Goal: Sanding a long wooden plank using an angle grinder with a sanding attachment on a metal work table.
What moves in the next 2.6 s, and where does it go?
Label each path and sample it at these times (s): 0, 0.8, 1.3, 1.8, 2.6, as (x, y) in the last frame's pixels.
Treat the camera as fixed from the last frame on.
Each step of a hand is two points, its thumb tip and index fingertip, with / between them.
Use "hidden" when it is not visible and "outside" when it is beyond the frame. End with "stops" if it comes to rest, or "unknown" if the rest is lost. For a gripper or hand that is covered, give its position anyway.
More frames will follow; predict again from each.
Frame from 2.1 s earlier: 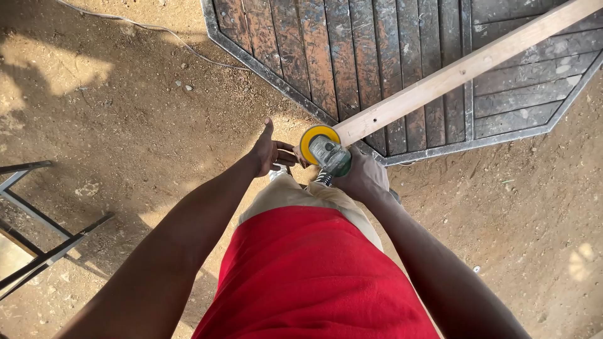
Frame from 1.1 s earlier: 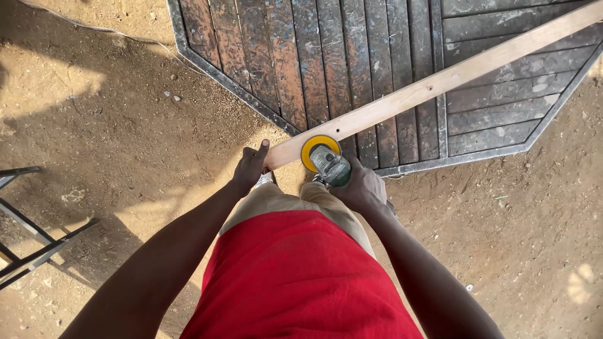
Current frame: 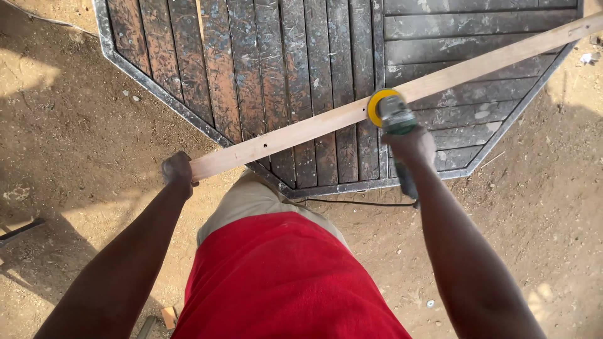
angle grinder with yellow sanding disc: (399, 122) (407, 107) (325, 148) (459, 108) (489, 95)
long pale wooden plank: (410, 92) (417, 85) (399, 95) (401, 95) (397, 103)
right hand: (382, 142)/(400, 139) (388, 124)/(408, 124) (318, 163)/(334, 147) (432, 120)/(453, 123) (465, 110)/(488, 111)

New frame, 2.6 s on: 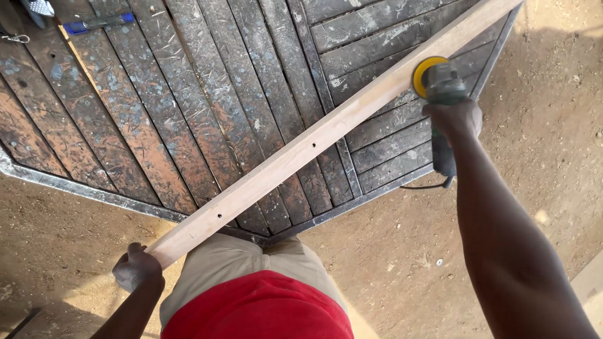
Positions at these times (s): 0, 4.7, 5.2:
angle grinder with yellow sanding disc: (446, 92) (404, 101) (504, 20)
right hand: (424, 115)/(448, 108) (400, 122)/(409, 100) (477, 46)/(501, 43)

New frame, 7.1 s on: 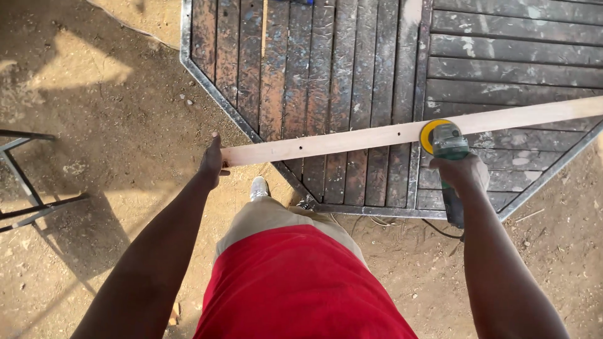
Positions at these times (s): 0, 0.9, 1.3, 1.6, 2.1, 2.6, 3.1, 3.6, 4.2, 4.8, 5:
angle grinder with yellow sanding disc: (450, 151) (294, 167) (268, 154) (283, 149) (234, 138) (308, 130) (490, 103) (597, 95) (572, 107) (424, 111) (359, 121)
long pale wooden plank: (415, 132) (398, 129) (390, 126) (389, 128) (397, 128) (426, 127) (434, 132) (429, 140) (433, 137) (417, 127) (405, 126)
left hand: (214, 131)/(222, 147) (198, 127)/(232, 152) (196, 125)/(229, 152) (197, 131)/(231, 153) (189, 150)/(229, 154) (211, 142)/(228, 152) (226, 150)/(225, 155) (220, 153)/(222, 154) (221, 154)/(225, 157) (201, 142)/(226, 151) (181, 161)/(219, 155)
right hand: (432, 166)/(455, 166) (275, 183)/(305, 172) (249, 172)/(281, 162) (259, 167)/(294, 163) (218, 161)/(251, 149) (297, 149)/(319, 140) (480, 126)/(493, 119) (573, 111)/(596, 110) (549, 120)/(565, 117) (401, 131)/(425, 118) (344, 137)/(365, 127)

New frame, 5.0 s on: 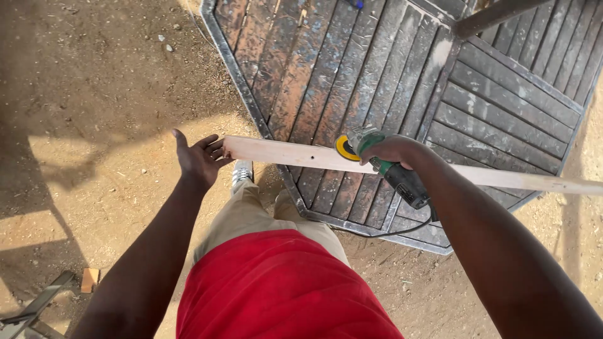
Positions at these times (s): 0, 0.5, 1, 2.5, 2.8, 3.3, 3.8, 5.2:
angle grinder with yellow sanding disc: (375, 149) (255, 132) (275, 139) (439, 225) (425, 199) (290, 197) (317, 195) (267, 192)
long pale wooden plank: (415, 168) (398, 167) (414, 166) (428, 169) (418, 170) (412, 169) (396, 169) (387, 169)
left hand: (174, 133)/(217, 136) (164, 141)/(211, 137) (174, 128)/(216, 132) (229, 143)/(221, 161) (227, 143)/(225, 150) (208, 124)/(224, 150) (207, 117)/(224, 151) (201, 113)/(227, 153)
right hand: (360, 161)/(376, 154) (239, 149)/(264, 145) (253, 159)/(292, 141) (418, 228)/(432, 231) (407, 204)/(425, 205) (279, 213)/(303, 197) (300, 207)/(322, 201) (249, 206)/(277, 194)

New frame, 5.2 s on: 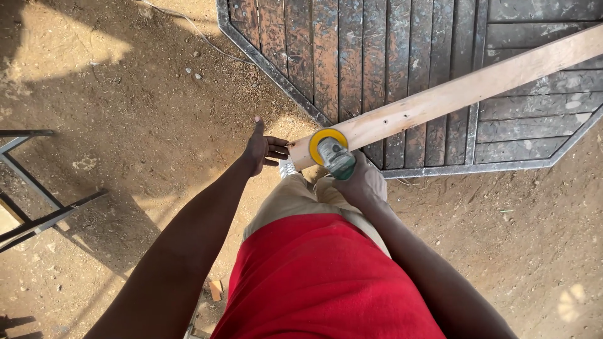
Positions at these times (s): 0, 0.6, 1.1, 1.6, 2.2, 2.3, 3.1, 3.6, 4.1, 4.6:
angle grinder with yellow sanding disc: (340, 164) (349, 170) (352, 175) (358, 175) (440, 142) (441, 138) (499, 106) (405, 123) (460, 99) (429, 103)
long pale wooden plank: (454, 95) (457, 93) (460, 93) (460, 93) (472, 88) (472, 87) (471, 86) (478, 85) stops
left hand: (254, 118)/(288, 144) (260, 116)/(288, 144) (260, 115)/(288, 143) (261, 116)/(288, 143) (288, 126)/(285, 143) (295, 138)/(287, 145) (297, 137)/(282, 132) stops
right hand: (330, 182)/(350, 162) (343, 188)/(360, 169) (344, 193)/(364, 174) (350, 194)/(369, 177) (421, 154)/(446, 149) (421, 152)/(446, 146) (476, 119)/(500, 116) (403, 142)/(414, 126) (442, 121)/(465, 109) (415, 124)/(436, 110)

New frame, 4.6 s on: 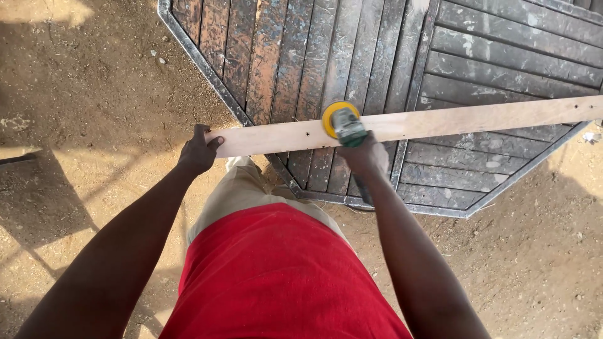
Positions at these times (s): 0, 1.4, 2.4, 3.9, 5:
angle grinder with yellow sanding disc: (351, 134) (375, 157) (415, 139) (407, 155) (530, 139)
long pale wooden plank: (403, 125) (410, 125) (421, 124) (414, 126) (405, 129)
right hand: (334, 150)/(359, 142) (359, 172)/(381, 160) (407, 155)/(423, 143) (400, 171)/(415, 158) (505, 147)/(519, 149)

